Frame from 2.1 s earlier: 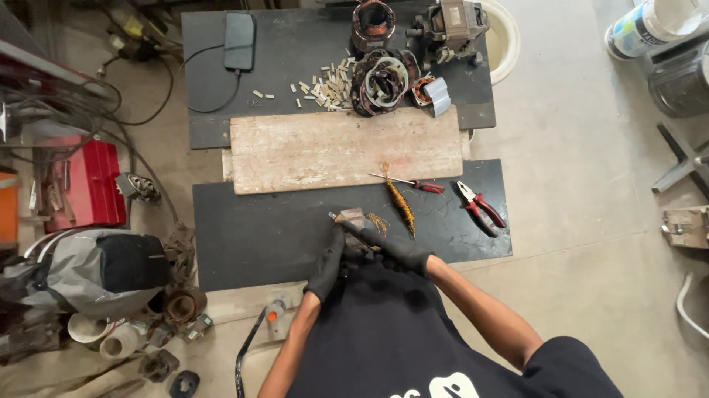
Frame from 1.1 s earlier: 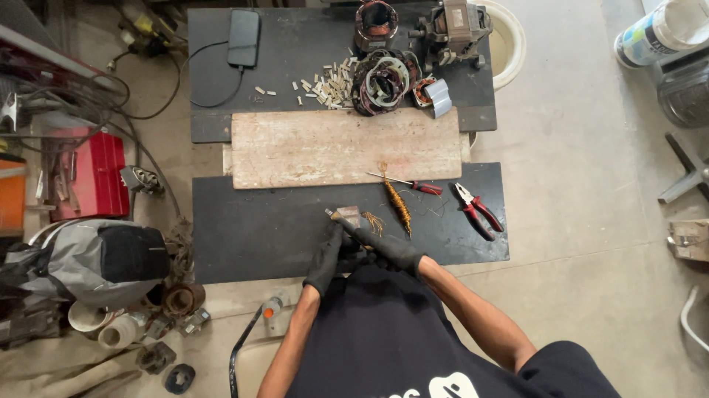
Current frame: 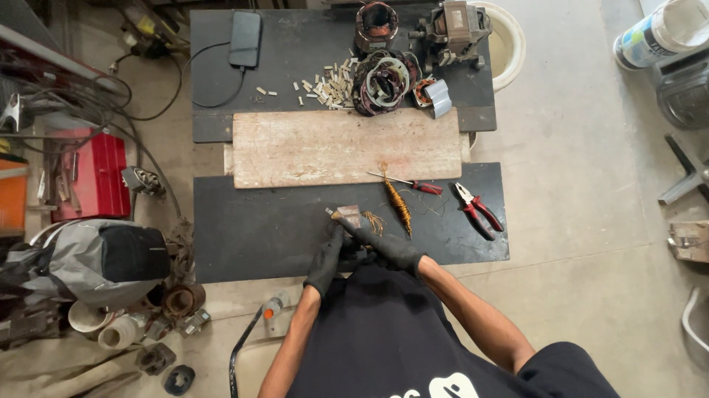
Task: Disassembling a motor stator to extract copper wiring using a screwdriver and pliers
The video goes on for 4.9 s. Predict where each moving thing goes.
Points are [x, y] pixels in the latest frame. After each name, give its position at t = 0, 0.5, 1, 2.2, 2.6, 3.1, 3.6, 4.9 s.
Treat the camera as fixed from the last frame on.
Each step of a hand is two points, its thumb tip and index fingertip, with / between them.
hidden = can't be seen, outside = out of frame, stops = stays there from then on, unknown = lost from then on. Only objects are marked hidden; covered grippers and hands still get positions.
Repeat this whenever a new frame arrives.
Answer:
small metal stator core: [349, 218] [349, 219] [348, 218] [348, 218] [349, 218] [349, 218] [349, 220] [349, 233]
left hand: [346, 224]/[354, 239] [346, 223]/[355, 238] [349, 226]/[356, 238] [353, 225]/[362, 241] [354, 231]/[359, 235] [352, 233]/[362, 240] [355, 232]/[362, 244] [343, 227]/[313, 198]
right hand: [352, 229]/[370, 252] [353, 233]/[371, 253] [355, 234]/[372, 256] [366, 238]/[380, 256] [367, 240]/[377, 258] [369, 253]/[374, 267] [375, 256]/[375, 267] [368, 236]/[373, 223]

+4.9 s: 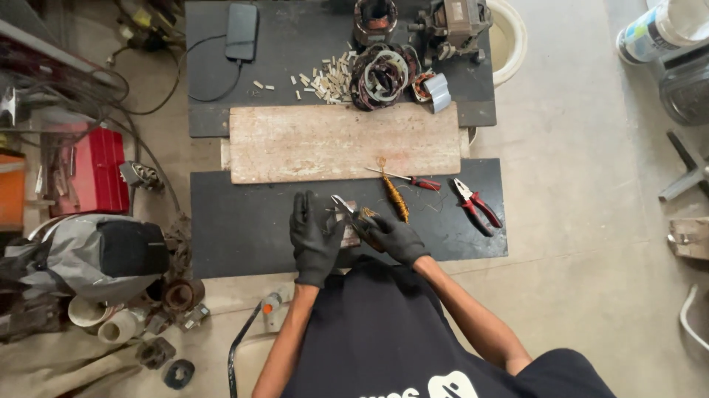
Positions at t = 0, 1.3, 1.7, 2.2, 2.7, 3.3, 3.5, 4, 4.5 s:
black-handled cutting pliers: [354, 218] [455, 223] [445, 223] stops
loose copper wire strands: [369, 214] [369, 214] [369, 214] [369, 214] [369, 214] [393, 215] [407, 210] [393, 230] [393, 230]
left hand: [340, 223]/[309, 194] [322, 212]/[325, 212] [342, 214]/[337, 214] [334, 211]/[329, 211] [332, 226]/[327, 210] [326, 227]/[325, 211] [319, 217]/[315, 209] [319, 202]/[326, 205] [298, 207]/[323, 219]
right hand: [366, 232]/[370, 219] [453, 241]/[455, 238] [437, 243]/[446, 236] [426, 236]/[437, 233] [371, 250]/[377, 209] [401, 215]/[395, 210] [421, 207]/[418, 198] [381, 231]/[380, 198] [358, 212]/[358, 206]

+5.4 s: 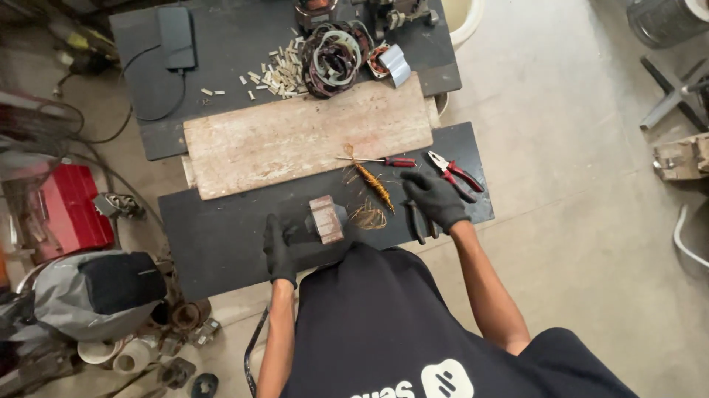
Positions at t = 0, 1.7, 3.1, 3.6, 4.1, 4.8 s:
loose copper wire strands: [368, 217] [370, 214] [367, 178] [370, 169] stops
left hand: [274, 212]/[291, 219] [304, 212]/[306, 205] [361, 178]/[359, 167] [382, 181]/[369, 164] [379, 182]/[356, 144] [378, 175]/[366, 168]
right hand: [402, 185]/[402, 175] [370, 232]/[376, 212] [355, 198]/[358, 183] [374, 173]/[370, 175] [374, 173]/[378, 167] [363, 179]/[371, 163]

